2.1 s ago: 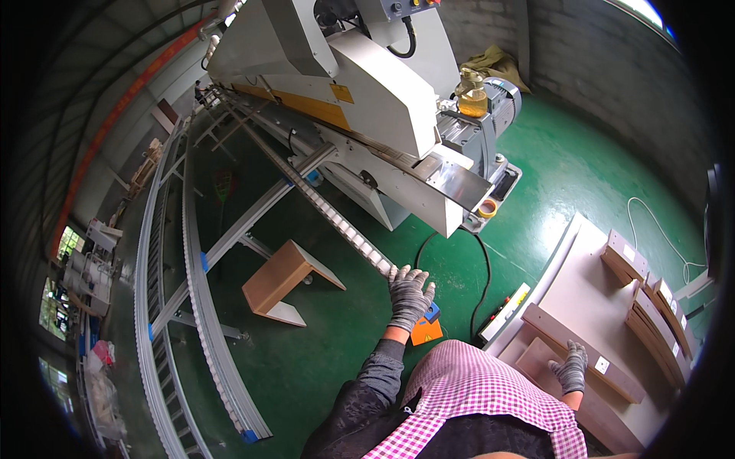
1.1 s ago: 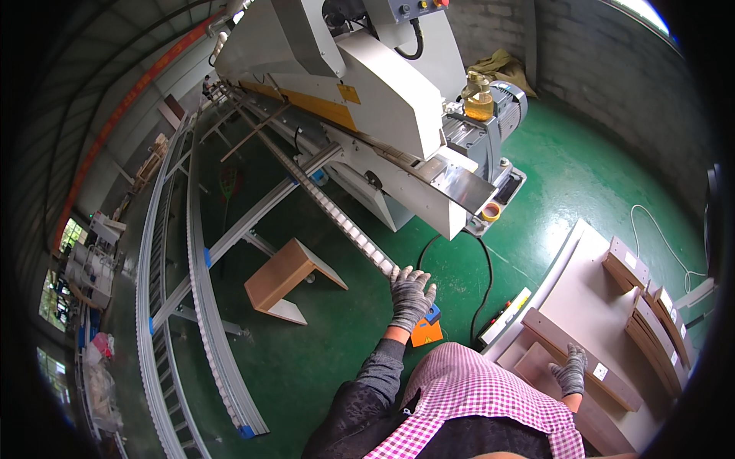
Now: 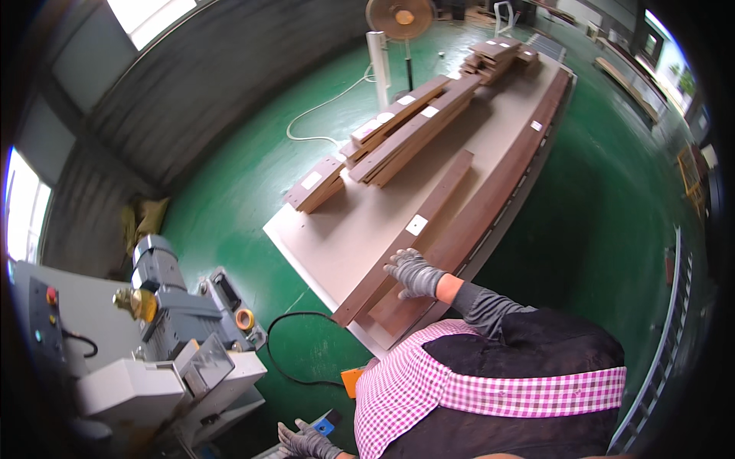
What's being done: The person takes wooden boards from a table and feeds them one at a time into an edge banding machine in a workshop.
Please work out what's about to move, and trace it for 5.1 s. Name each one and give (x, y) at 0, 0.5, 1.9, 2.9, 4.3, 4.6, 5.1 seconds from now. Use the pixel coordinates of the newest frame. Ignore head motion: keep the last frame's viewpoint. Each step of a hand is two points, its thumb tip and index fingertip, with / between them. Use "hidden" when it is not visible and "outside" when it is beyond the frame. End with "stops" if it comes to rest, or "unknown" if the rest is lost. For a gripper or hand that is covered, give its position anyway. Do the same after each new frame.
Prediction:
narrow brown wooden board: hidden hidden outside (420, 229) (403, 234) (412, 225) (412, 225)
left hand: (296, 422)/(280, 425) (288, 419)/(263, 429) outside (362, 321)/(339, 301) (353, 311)/(322, 290) (279, 386)/(247, 388) (223, 458)/outside
right hand: (403, 295)/(388, 266) (397, 292)/(374, 265) (369, 326)/(352, 305) (439, 226)/(424, 210) (423, 226)/(409, 212) (405, 279)/(388, 264) (360, 306)/(341, 296)

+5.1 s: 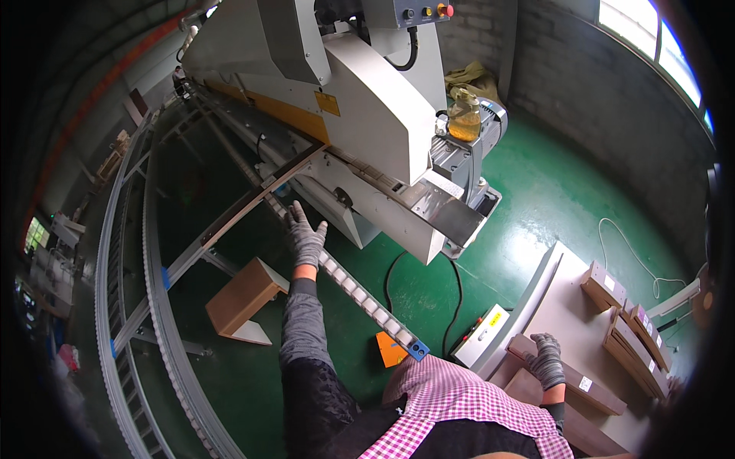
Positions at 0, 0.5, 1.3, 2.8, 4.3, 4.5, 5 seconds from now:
narrow brown wooden board: (262, 192) (288, 207) (532, 356) (573, 379) stops
narrow brown wooden board: hidden hidden hidden (236, 159) (236, 159) (279, 192) (359, 202)
left hand: (323, 223)/(293, 199) (306, 217)/(284, 198) (475, 361)/(481, 332) (464, 322)/(461, 295) (303, 221)/(273, 197) (294, 215)/(268, 193) (318, 234)/(307, 227)
right hand: (525, 356)/(532, 338) (522, 375)/(531, 361) (521, 351)/(536, 327) (568, 385)/(585, 364) (504, 372)/(510, 356) (505, 371)/(511, 355) (493, 367)/(500, 354)

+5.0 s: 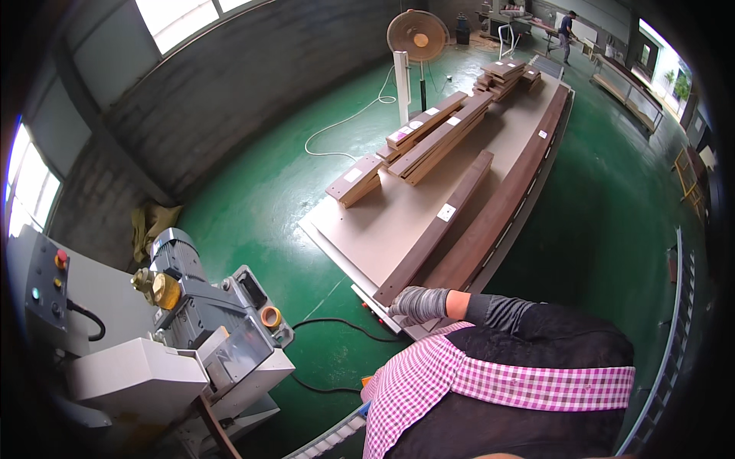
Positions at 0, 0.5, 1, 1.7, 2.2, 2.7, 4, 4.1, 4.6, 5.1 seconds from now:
narrow brown wooden board: (219, 431) (392, 292) (446, 209) (441, 211) (443, 210) (437, 216) stops
left hand: outside (373, 342)/(344, 338) (397, 287)/(375, 269) (409, 278)/(389, 262) (414, 275)/(390, 248) (321, 392)/(289, 404) (276, 448)/outside (274, 448)/outside (259, 458)/outside outside
right hand: (402, 324)/(390, 315) (389, 303)/(356, 279) (450, 221)/(438, 203) (452, 212)/(442, 197) (445, 194)/(436, 186) (434, 284)/(422, 270) (401, 321)/(387, 319) (402, 320)/(389, 318) (406, 316)/(392, 314) (411, 322)/(401, 318)

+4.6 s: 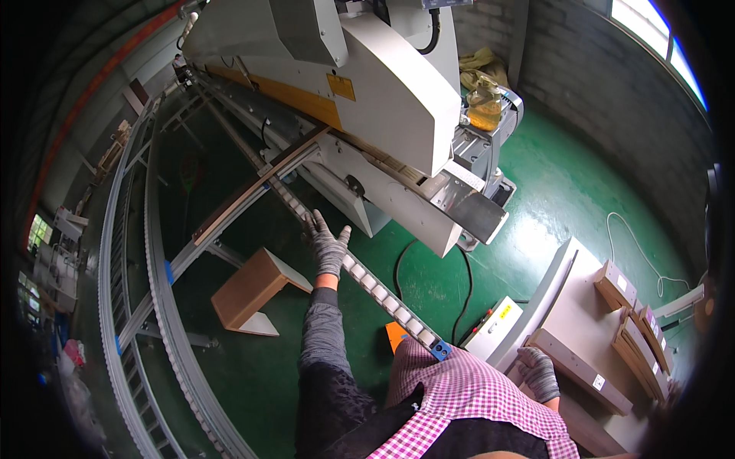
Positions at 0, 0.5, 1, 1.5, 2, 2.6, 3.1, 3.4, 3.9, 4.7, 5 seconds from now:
narrow brown wooden board: (260, 181) (291, 200) (358, 217) (557, 349) (588, 375) (582, 369) (586, 374) stops
narrow brown wooden board: hidden hidden hidden hidden hidden hidden (254, 170) (254, 170) (254, 170) (317, 177) (348, 204)
left hand: (348, 227)/(315, 208) (312, 190)/(289, 181) (349, 238)/(331, 223) (536, 366)/(546, 334) (546, 366)/(562, 344) (544, 362)/(557, 339) (472, 321)/(467, 291) (387, 279)/(362, 256) (342, 236)/(313, 213) (299, 198)/(285, 192) (331, 224)/(314, 220)
right hand: (518, 365)/(521, 352) (515, 371)/(518, 361) (511, 366)/(515, 353) (573, 370)/(591, 342) (600, 403)/(612, 386) (601, 395)/(609, 384) (566, 383)/(586, 363) (531, 375)/(539, 354) (524, 361)/(529, 343) (509, 372)/(517, 360) (510, 379)/(519, 366)

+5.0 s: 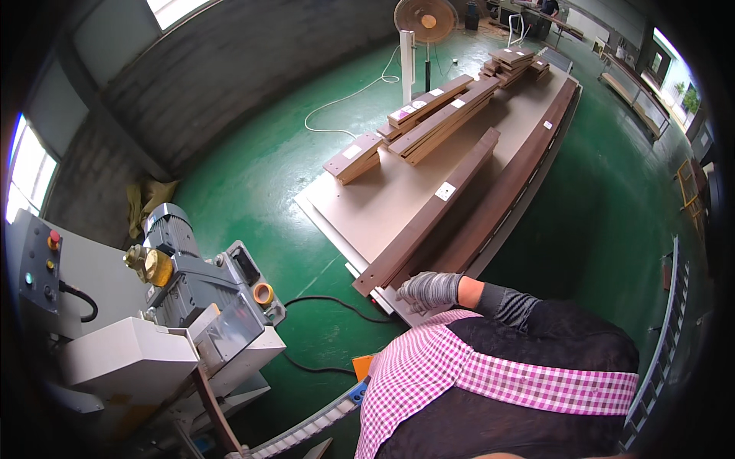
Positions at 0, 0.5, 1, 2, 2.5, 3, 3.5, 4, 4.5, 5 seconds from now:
narrow brown wooden board: (224, 431) (369, 304) (468, 177) (451, 177) (459, 170) (486, 113) (505, 82) stops
stack of brown wooden boards: (444, 208) (444, 208) (444, 208) (442, 197) (453, 187) (479, 131) (502, 92) (506, 81) stops
left hand: (246, 442)/(243, 453) (345, 348)/(310, 337) (396, 273)/(375, 254) (333, 298)/(352, 294) (352, 275)/(371, 270) (402, 192)/(416, 198) (459, 122)/(458, 138) (476, 118)/(463, 122) (484, 125)/(470, 119) (456, 169)/(458, 179)
right hand: (412, 312)/(401, 298) (381, 302)/(342, 268) (463, 198)/(446, 179) (435, 190)/(430, 200) (443, 178)/(442, 182) (473, 126)/(470, 133) (497, 95)/(502, 105) (506, 86)/(508, 92) (500, 104)/(499, 105) (496, 120)/(496, 117)

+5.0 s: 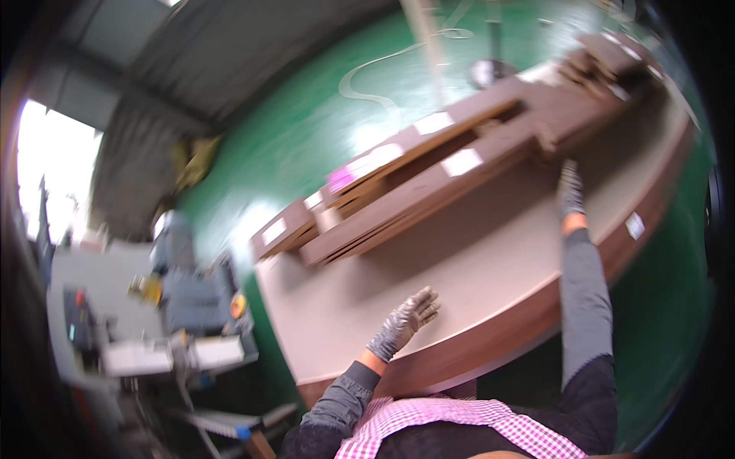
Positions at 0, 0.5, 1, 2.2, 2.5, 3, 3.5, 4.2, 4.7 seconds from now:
left hand: (410, 293)/(431, 286) (250, 367)/(241, 356) (232, 406)/(223, 403) (233, 401)/(235, 402) (237, 398)/(235, 400) (231, 402)/(233, 402) (228, 410)/(222, 409) stops
right hand: (565, 171)/(570, 161) (436, 287)/(420, 281) (249, 380)/(256, 375) (302, 430)/(310, 417) (306, 427)/(313, 415) (307, 430)/(315, 419) (310, 442)/(317, 426) (310, 442)/(322, 425) (295, 449)/(302, 436)

